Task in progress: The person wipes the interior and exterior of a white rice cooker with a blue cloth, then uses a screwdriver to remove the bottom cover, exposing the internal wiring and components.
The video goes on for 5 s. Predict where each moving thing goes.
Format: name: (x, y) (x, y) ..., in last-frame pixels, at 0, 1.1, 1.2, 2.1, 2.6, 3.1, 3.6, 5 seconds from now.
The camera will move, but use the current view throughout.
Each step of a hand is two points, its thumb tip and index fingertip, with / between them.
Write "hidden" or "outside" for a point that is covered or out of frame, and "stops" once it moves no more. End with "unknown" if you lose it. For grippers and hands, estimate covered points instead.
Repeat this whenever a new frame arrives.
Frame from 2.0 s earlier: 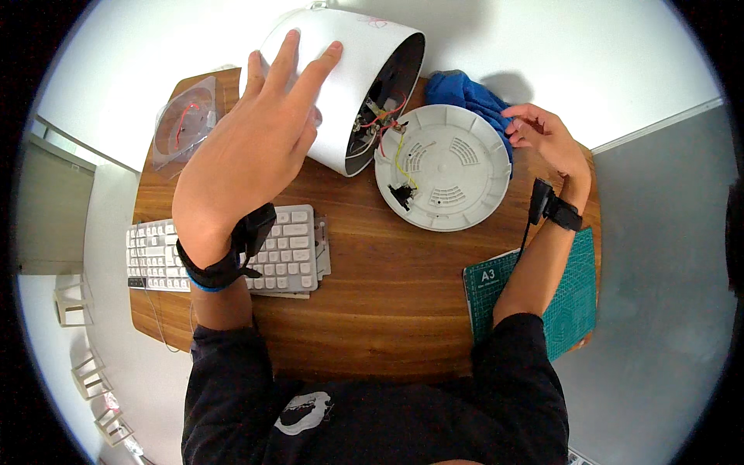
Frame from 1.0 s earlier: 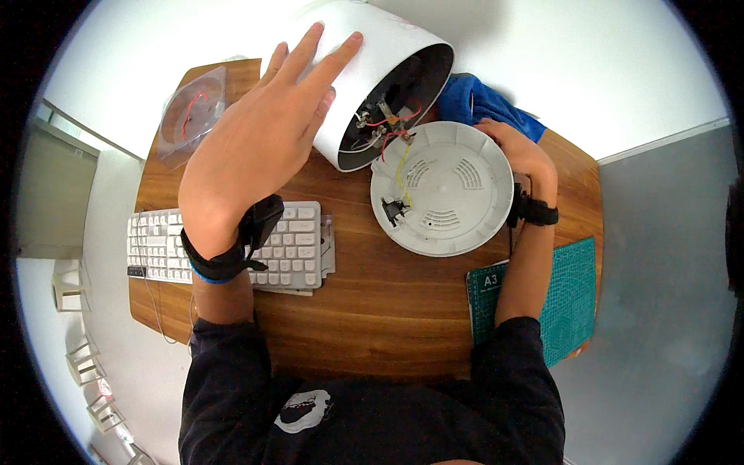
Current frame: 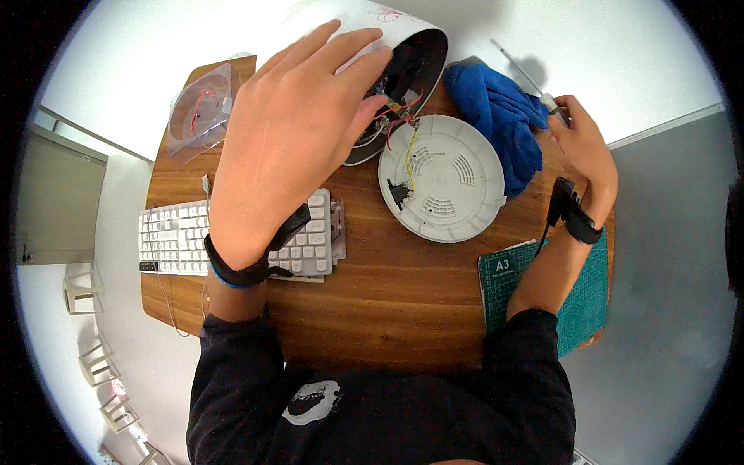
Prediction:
white rice cooker body with flower print: (363, 58) (319, 91) stops
screwdriver with gray handle: (543, 98) (476, 168) (476, 170) (469, 173) (471, 170) (467, 176) (468, 179) (473, 168)
left hand: (365, 99)/(384, 50) (383, 144)/(407, 130) (385, 143)/(408, 130) stops
right hand: (549, 117)/(552, 105) (480, 176)/(494, 177) (480, 177)/(495, 180) (473, 178)/(490, 187) (476, 171)/(491, 182) (468, 179)/(488, 193) (469, 194)/(485, 173) (477, 182)/(483, 164)

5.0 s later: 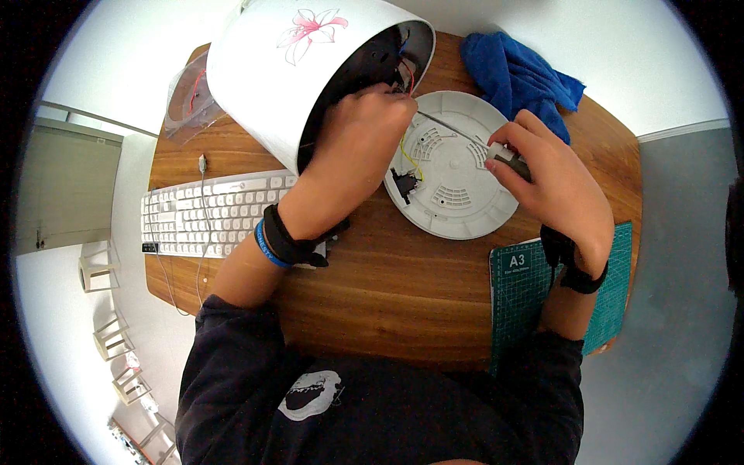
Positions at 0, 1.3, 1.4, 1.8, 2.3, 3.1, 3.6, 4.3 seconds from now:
screwdriver with gray handle: (488, 149) (486, 147) (477, 152) (486, 151) (486, 150) (475, 157) (482, 151) (480, 149)
right hand: (492, 165)/(500, 144) (492, 158)/(487, 136) (483, 165)/(476, 137) (496, 157)/(487, 143) (494, 153)/(482, 139) (480, 172)/(474, 145) (491, 169)/(487, 142) (489, 166)/(475, 139)

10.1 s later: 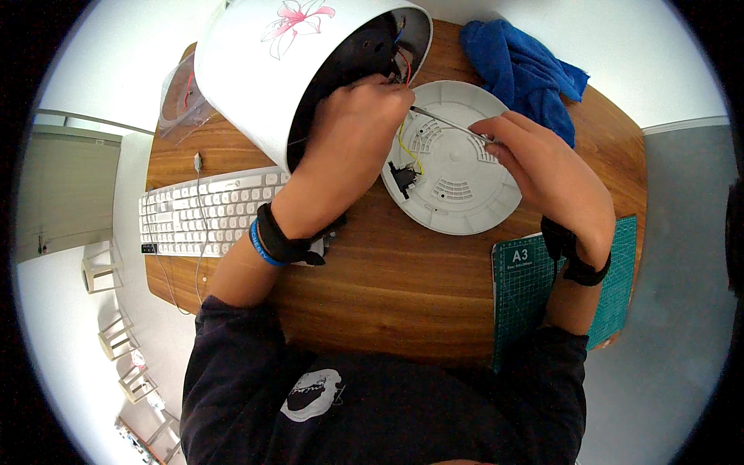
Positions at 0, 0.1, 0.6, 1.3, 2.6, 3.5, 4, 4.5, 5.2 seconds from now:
screwdriver with gray handle: (484, 138) (484, 138) (489, 134) (490, 133) (488, 137) (494, 129) (495, 127) (490, 141) (490, 134)
right hand: (493, 151)/(481, 129) (492, 148)/(481, 128) (494, 142)/(485, 127) (493, 149)/(491, 126) (494, 147)/(491, 130) (498, 141)/(495, 125) (503, 141)/(498, 125) (493, 151)/(501, 136) (491, 143)/(501, 125)

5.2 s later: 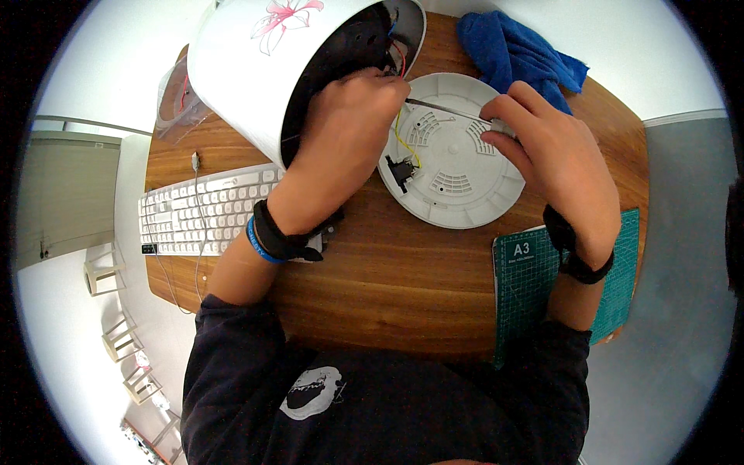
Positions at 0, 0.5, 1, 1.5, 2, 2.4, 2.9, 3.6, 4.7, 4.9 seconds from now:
white rice cooker body with flower print: (295, 58) (295, 57) (295, 57) (295, 58) (296, 56) (292, 54) (265, 47) (271, 46) stops
screwdriver with gray handle: (485, 122) (486, 122) (482, 118) (485, 117) (483, 146) (481, 148) (461, 153) (455, 152) stops
left hand: (392, 98)/(405, 89) (390, 99)/(405, 88) (392, 98)/(406, 88) (391, 99)/(404, 89) (392, 105)/(403, 90) (392, 163)/(422, 110) (297, 92)/outside (318, 52)/outside (323, 49)/outside (323, 49)/outside
right hand: (489, 135)/(499, 117) (491, 138)/(499, 118) (496, 135)/(488, 109) (507, 130)/(501, 111) (500, 153)/(492, 138) (489, 157)/(478, 140) (476, 161)/(465, 149) (420, 100)/(430, 104) (422, 110)/(427, 97) (436, 113)/(438, 99)

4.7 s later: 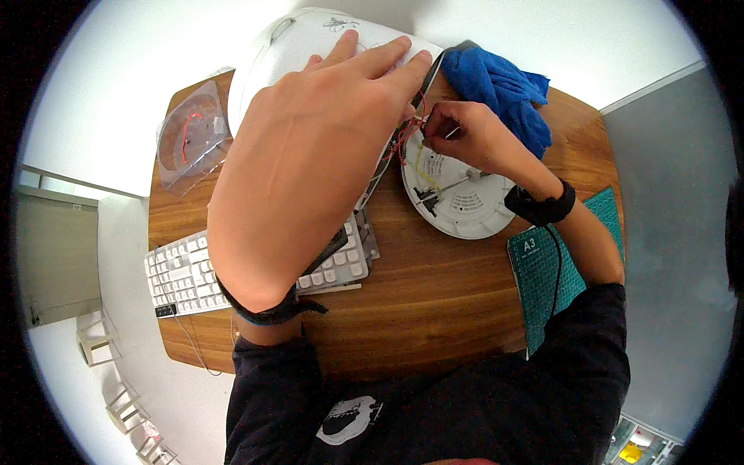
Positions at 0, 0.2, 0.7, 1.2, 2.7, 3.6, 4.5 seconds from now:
white rice cooker body with flower print: (329, 93) (326, 94) (330, 91) (343, 92) (374, 72) (381, 60) (381, 60)
round white bottom cover: (460, 178) (460, 178) (460, 178) (460, 178) (496, 146) (487, 151) (487, 151)
clear plastic parts tray: (193, 136) (193, 136) (193, 136) (193, 136) (193, 136) (210, 141) (257, 153)
left hand: (392, 99)/(422, 56) (392, 99)/(421, 56) (393, 96)/(425, 52) (392, 76)/(413, 28) (308, 116)/(366, 39) (275, 171)/(263, 152) (283, 207)/(290, 188)
right hand: (428, 144)/(430, 132) (441, 145)/(440, 133) (457, 147)/(451, 131) (464, 160)/(464, 152) (430, 201)/(433, 187) (422, 206)/(415, 195) (307, 163)/(301, 154)

